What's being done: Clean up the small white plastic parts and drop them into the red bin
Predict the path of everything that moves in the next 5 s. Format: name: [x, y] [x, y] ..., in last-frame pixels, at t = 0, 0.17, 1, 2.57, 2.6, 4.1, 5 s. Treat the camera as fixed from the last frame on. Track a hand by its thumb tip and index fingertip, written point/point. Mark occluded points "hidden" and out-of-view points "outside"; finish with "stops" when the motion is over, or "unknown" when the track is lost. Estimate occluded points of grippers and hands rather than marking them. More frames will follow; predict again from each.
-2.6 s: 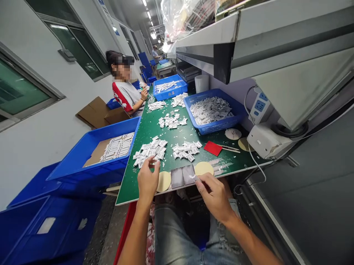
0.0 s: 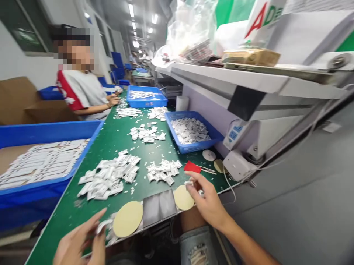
small white plastic part: hidden [126, 209] [126, 228] hidden hidden [110, 220] [121, 213]
small white plastic part: [189, 183] [178, 183] [180, 201] hidden hidden [185, 182] [182, 184]
right hand: [190, 187]/[185, 180] [184, 184]/[181, 184] [182, 194]/[180, 197] unknown

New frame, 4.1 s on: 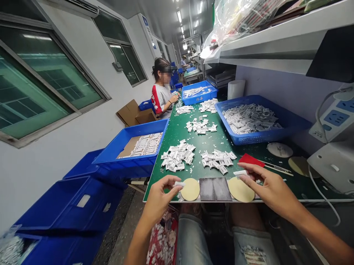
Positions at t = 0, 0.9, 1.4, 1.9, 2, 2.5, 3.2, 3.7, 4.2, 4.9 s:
small white plastic part: [179, 184] [185, 183] [190, 176] [189, 160] hidden hidden hidden hidden hidden hidden
small white plastic part: [240, 173] [237, 175] [232, 170] [225, 158] hidden hidden hidden hidden hidden hidden
left hand: [182, 186]/[181, 181] [190, 188]/[190, 187] [193, 178]/[193, 176] [189, 162]/[190, 159] [170, 170]/[172, 170] [162, 170]/[165, 175] [163, 174]/[164, 172] stops
right hand: [242, 177]/[237, 168] [238, 175]/[234, 177] [235, 173]/[230, 170] [227, 164]/[221, 155] [238, 171]/[230, 165] [247, 163]/[245, 160] [262, 170]/[263, 166] [260, 154]/[253, 149] [194, 143]/[196, 141] [272, 177]/[265, 169]

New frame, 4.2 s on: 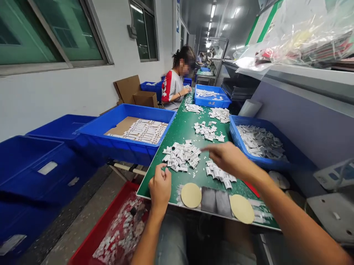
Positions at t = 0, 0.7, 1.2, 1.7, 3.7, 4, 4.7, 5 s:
small white plastic part: hidden hidden hidden hidden hidden hidden [171, 101] [179, 129]
right hand: [220, 155]/[220, 153] [279, 211]/[271, 200] [278, 208]/[267, 198] [261, 200]/[266, 198] unknown

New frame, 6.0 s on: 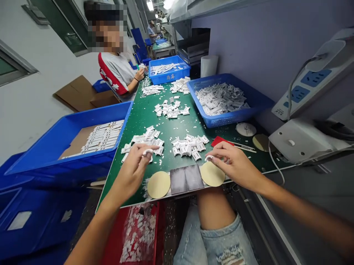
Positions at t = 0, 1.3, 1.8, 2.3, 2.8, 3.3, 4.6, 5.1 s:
small white plastic part: [148, 152] [158, 182] [140, 169] [152, 180] [158, 182] [173, 156] hidden hidden
small white plastic part: [210, 157] [209, 169] [207, 157] [209, 168] [210, 167] [190, 150] hidden hidden
small white plastic part: hidden hidden hidden hidden hidden hidden [174, 144] [207, 143]
left hand: [150, 153]/[156, 148] [156, 188]/[158, 193] [138, 170]/[139, 161] [154, 182]/[156, 181] [154, 188]/[158, 188] [178, 156]/[174, 155] [166, 148]/[166, 144] [160, 145]/[164, 139]
right hand: [211, 157]/[207, 158] [215, 172]/[217, 178] [209, 154]/[205, 152] [216, 170]/[213, 169] [220, 173]/[216, 175] [193, 150]/[190, 147] [179, 149]/[174, 148] [204, 144]/[206, 143]

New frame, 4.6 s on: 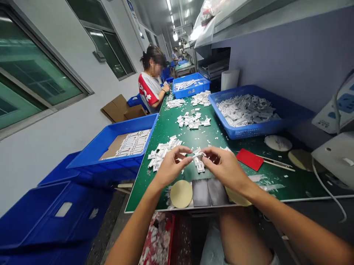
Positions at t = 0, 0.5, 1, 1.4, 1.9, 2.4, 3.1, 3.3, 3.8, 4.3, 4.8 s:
small white plastic part: [189, 155] [187, 152] [164, 179] [169, 171] [179, 190] [183, 181] [157, 193] [180, 193] [180, 186] [174, 190] [180, 194]
small white plastic part: [200, 155] [233, 155] [240, 171] [237, 182] [235, 185] [235, 181] [246, 179] [232, 184] [233, 181] [240, 188] [236, 191]
left hand: [191, 158]/[190, 154] [183, 154]/[187, 149] [166, 170]/[160, 166] [172, 175]/[176, 165] [177, 192]/[182, 190] [180, 193]/[180, 195] [157, 191]/[157, 187] [181, 193]/[181, 191] [178, 194]/[179, 194] [174, 191]/[175, 189] [180, 191]/[181, 192]
right hand: [204, 160]/[200, 158] [231, 156]/[233, 155] [237, 177]/[237, 174] [239, 185]/[236, 183] [239, 188]/[237, 187] [241, 191]/[240, 192] [251, 180]/[248, 174] [236, 189]/[229, 183] [242, 189]/[239, 189] [246, 190]/[240, 186] [239, 187]/[237, 187]

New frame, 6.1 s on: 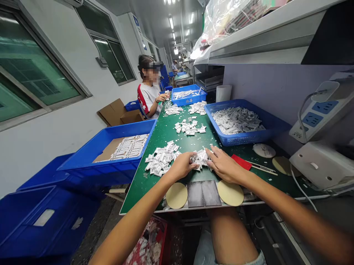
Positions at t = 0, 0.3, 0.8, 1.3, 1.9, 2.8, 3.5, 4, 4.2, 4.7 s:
small white plastic part: hidden hidden hidden hidden [155, 142] [157, 143] [180, 188] [167, 207] [160, 178] [174, 187]
small white plastic part: hidden hidden hidden hidden [176, 152] [206, 174] [226, 185] [244, 200] [236, 177] [221, 181]
left hand: [200, 166]/[198, 154] [188, 158]/[189, 149] [181, 161]/[179, 158] [170, 149]/[171, 150] [158, 141]/[156, 140] [157, 143]/[156, 138] [178, 193]/[177, 197] [167, 204]/[170, 203] [162, 180]/[161, 172] [174, 190]/[173, 190]
right hand: [208, 163]/[206, 150] [207, 169]/[206, 150] [201, 168]/[201, 148] [183, 155]/[182, 150] [181, 154]/[175, 152] [202, 178]/[202, 167] [229, 188]/[228, 189] [242, 200]/[234, 191] [237, 181]/[232, 175] [226, 184]/[219, 176]

